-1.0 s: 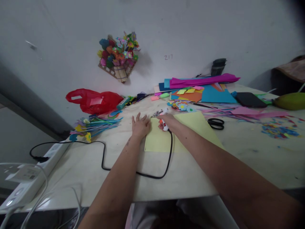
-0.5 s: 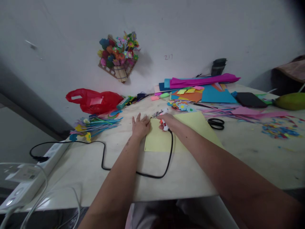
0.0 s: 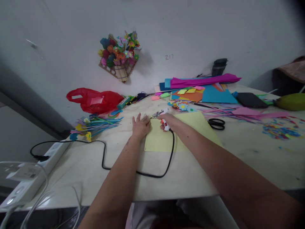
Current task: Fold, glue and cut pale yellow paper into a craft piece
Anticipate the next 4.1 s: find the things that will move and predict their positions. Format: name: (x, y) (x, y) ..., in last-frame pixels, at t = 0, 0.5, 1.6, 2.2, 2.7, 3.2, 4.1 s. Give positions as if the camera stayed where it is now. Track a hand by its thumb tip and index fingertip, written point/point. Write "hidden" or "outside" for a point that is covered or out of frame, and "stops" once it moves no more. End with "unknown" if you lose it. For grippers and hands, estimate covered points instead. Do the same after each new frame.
left hand: (150, 123)/(152, 119) (150, 123)/(152, 119) (154, 121)/(153, 119) (155, 121)/(153, 118) (155, 122)/(154, 121) (151, 121)/(148, 118) (150, 122)/(150, 111)

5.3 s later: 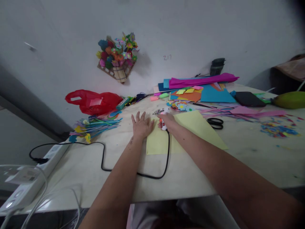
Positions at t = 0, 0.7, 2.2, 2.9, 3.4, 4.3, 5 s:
left hand: (153, 122)/(151, 120) (154, 122)/(150, 117) (143, 119)/(139, 114) (154, 123)/(153, 123) (154, 123)/(151, 120) (152, 122)/(150, 118) (156, 122)/(152, 119)

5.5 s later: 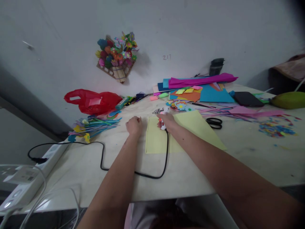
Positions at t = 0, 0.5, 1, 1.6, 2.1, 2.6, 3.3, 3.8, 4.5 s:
white and orange hot glue gun: (163, 116) (163, 116) (163, 115) (161, 113) (159, 112) (148, 108) (128, 117) stops
left hand: (140, 118)/(139, 120) (142, 119)/(141, 121) (141, 115)/(141, 123) (146, 116)/(147, 119) (158, 116)/(155, 120) (147, 116)/(144, 116) (130, 120)/(125, 121) (146, 120)/(143, 125) (143, 124)/(141, 123)
right hand: (157, 115)/(159, 117) (157, 116)/(159, 117) (157, 115)/(159, 117) (160, 108)/(157, 112) (162, 105)/(157, 110) (157, 108)/(153, 112) (154, 116)/(153, 120) (150, 127)/(148, 124) (150, 132)/(147, 132)

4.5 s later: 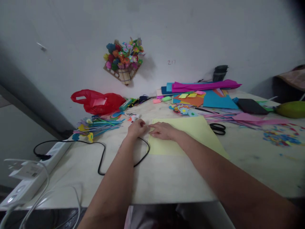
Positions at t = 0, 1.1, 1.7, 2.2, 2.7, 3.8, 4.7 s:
left hand: (146, 126)/(144, 125) (152, 131)/(148, 120) (150, 121)/(150, 125) (150, 118)/(154, 123) (148, 118)/(155, 119) (145, 114)/(150, 111) (155, 127)/(151, 125)
right hand: (153, 135)/(149, 134) (154, 129)/(151, 127) (158, 121)/(156, 118) (154, 121)/(152, 121) (160, 113)/(159, 116) (161, 113)/(160, 115) (162, 112)/(164, 119)

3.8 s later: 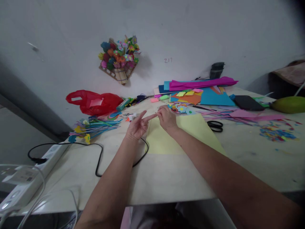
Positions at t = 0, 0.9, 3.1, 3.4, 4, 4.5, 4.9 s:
pale yellow paper sheet: (182, 134) (184, 134) (151, 112) stops
left hand: (142, 114)/(147, 111) (152, 126)/(149, 125) unknown
right hand: (158, 112)/(157, 114) (159, 111)/(161, 118) (154, 116)/(155, 121) stops

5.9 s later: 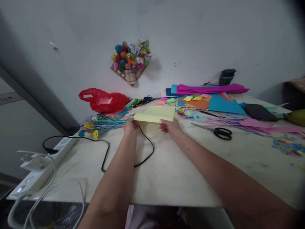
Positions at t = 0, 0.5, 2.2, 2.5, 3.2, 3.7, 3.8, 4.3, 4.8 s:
left hand: (133, 119)/(135, 117) (149, 115)/(149, 118) (150, 116)/(156, 115) (151, 116)/(157, 114) (151, 116)/(154, 118) (150, 116)/(154, 118) (150, 116)/(154, 118) (150, 116)/(153, 117) (148, 115)/(154, 115)

